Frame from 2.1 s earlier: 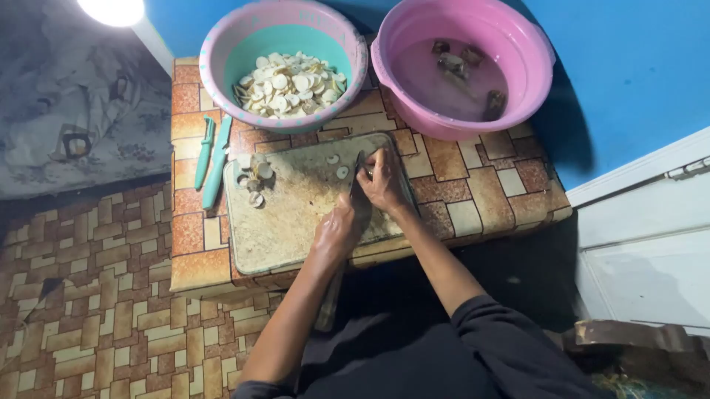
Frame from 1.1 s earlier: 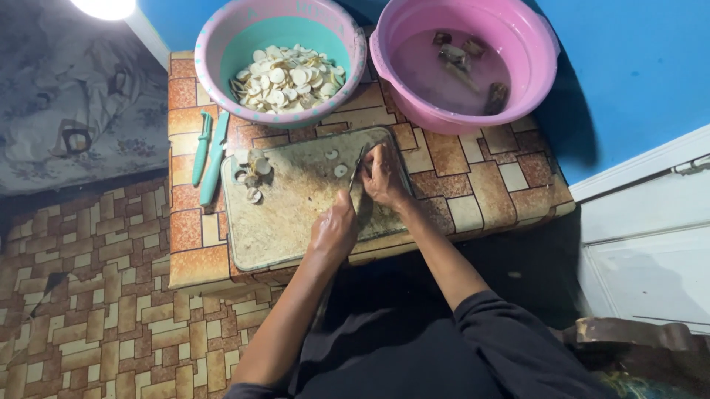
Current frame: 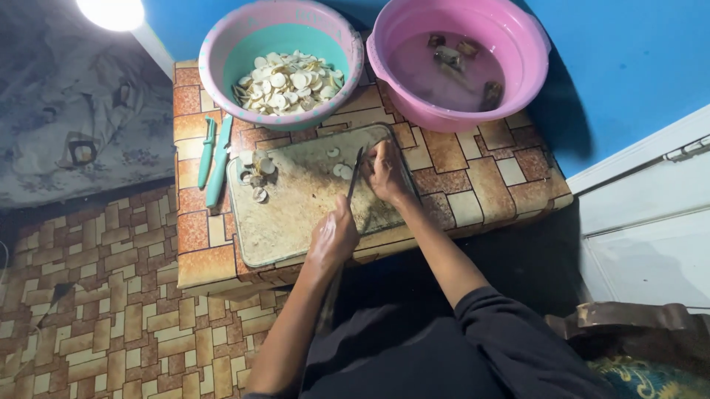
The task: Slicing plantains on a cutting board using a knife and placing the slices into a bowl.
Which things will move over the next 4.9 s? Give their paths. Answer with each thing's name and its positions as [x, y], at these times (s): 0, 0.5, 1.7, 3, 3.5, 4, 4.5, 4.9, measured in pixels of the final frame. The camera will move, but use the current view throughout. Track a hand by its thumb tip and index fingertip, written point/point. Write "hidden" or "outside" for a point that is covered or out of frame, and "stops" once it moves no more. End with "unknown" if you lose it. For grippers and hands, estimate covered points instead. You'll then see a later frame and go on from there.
kitchen knife: [354, 175] [362, 161] [365, 156] [356, 167] [357, 177] [369, 161] [361, 178] [366, 163]
left hand: [349, 227]/[348, 214] [357, 207]/[359, 198] [370, 198]/[364, 188] [358, 193]/[349, 204] [344, 227]/[347, 215] [372, 204]/[366, 193] [352, 233]/[352, 219] [363, 216]/[359, 203]

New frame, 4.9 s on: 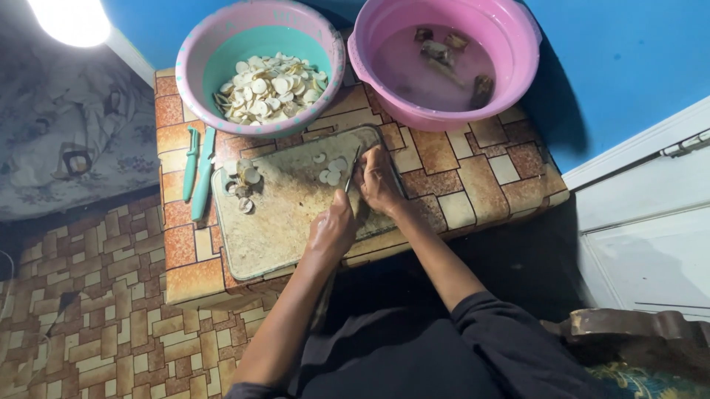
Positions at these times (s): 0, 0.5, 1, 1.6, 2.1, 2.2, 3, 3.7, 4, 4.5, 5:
kitchen knife: [352, 171] [355, 167] [349, 182] [353, 170] [344, 181] [349, 185] [355, 169] [350, 184] [354, 168] [349, 187] [354, 174]
left hand: [351, 225]/[346, 212] [351, 205]/[342, 193] [339, 240]/[338, 224] [352, 219]/[345, 206] [345, 234]/[342, 219] [343, 245]/[340, 228] [352, 218]/[351, 201] [340, 242]/[338, 222] [350, 217]/[343, 202] [336, 242]/[337, 231] [338, 220]/[340, 213]

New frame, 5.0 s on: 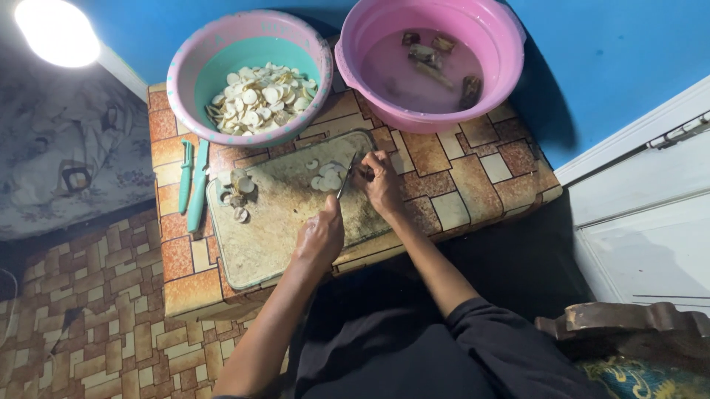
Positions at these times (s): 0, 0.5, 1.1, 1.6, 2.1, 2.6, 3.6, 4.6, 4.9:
left hand: [332, 224]/[334, 216] [348, 211]/[346, 198] [339, 244]/[338, 227] [343, 222]/[338, 205] [343, 247]/[333, 220] [341, 213]/[340, 197] [345, 225]/[345, 215] [339, 232]/[338, 210] [339, 226]/[338, 212]

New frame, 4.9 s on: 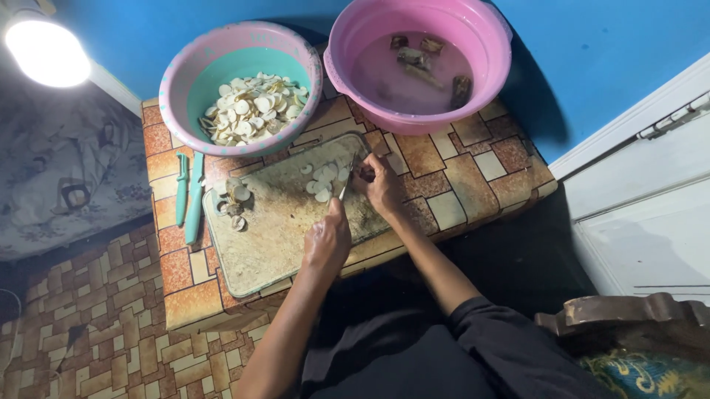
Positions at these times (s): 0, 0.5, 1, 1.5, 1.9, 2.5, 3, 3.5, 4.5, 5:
left hand: [339, 231]/[338, 217] [348, 217]/[341, 200] [341, 248]/[332, 218] [344, 226]/[340, 211] [345, 233]/[335, 215] [344, 218]/[343, 210] [344, 226]/[336, 210] [345, 239]/[340, 219] [344, 246]/[340, 226] [357, 224]/[353, 211]

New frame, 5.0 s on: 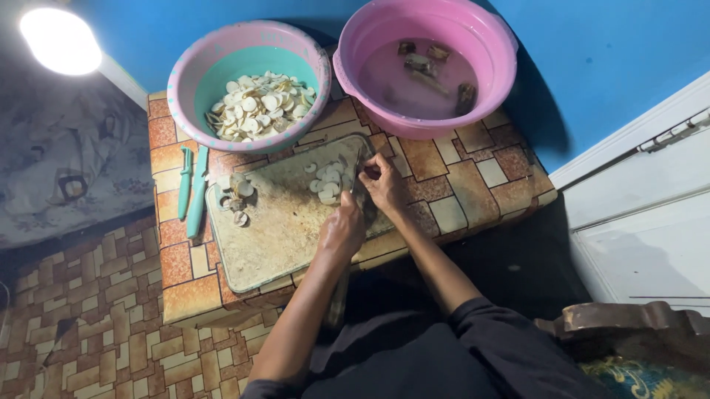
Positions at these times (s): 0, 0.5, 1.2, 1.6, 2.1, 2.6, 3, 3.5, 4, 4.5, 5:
kitchen knife: [356, 173] [353, 173] [345, 184] [353, 173] [348, 174] [320, 194] [345, 190] [346, 189] [347, 191] [347, 181] [351, 188]
left hand: [355, 225]/[352, 212] [357, 205]/[350, 198] [344, 239]/[343, 225] [346, 221]/[345, 211] [351, 225]/[340, 206] [314, 252]/[315, 236] [335, 246]/[338, 230] [339, 243]/[340, 230] [341, 250]/[343, 235] [346, 230]/[342, 214] [342, 243]/[341, 228]

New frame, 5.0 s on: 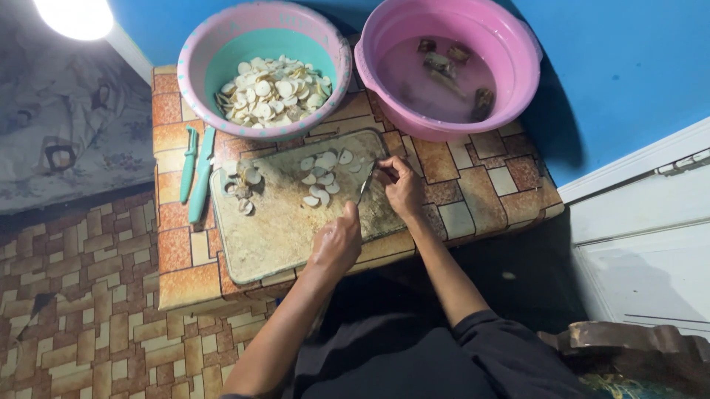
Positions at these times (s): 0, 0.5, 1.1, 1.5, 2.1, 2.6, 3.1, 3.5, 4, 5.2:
kitchen knife: [364, 183] [369, 173] [360, 181] [361, 186] [359, 187] [357, 192] [350, 187] [351, 193] [354, 189] [360, 181]
left hand: [350, 238]/[351, 223] [366, 214]/[359, 205] [359, 238]/[352, 218] [357, 243]/[352, 224] [351, 240]/[350, 226] [351, 246]/[352, 231] [345, 237]/[345, 223] [342, 245]/[345, 232] [346, 244]/[344, 228] [345, 230]/[343, 212]
right hand: [374, 173]/[379, 165] [376, 166]/[381, 161] [379, 162]/[378, 156] [374, 167]/[378, 160] [369, 180]/[374, 164] [371, 173]/[376, 166] [368, 181]/[366, 175] [375, 180]/[371, 173] [371, 184]/[374, 168] [374, 182]/[376, 174]

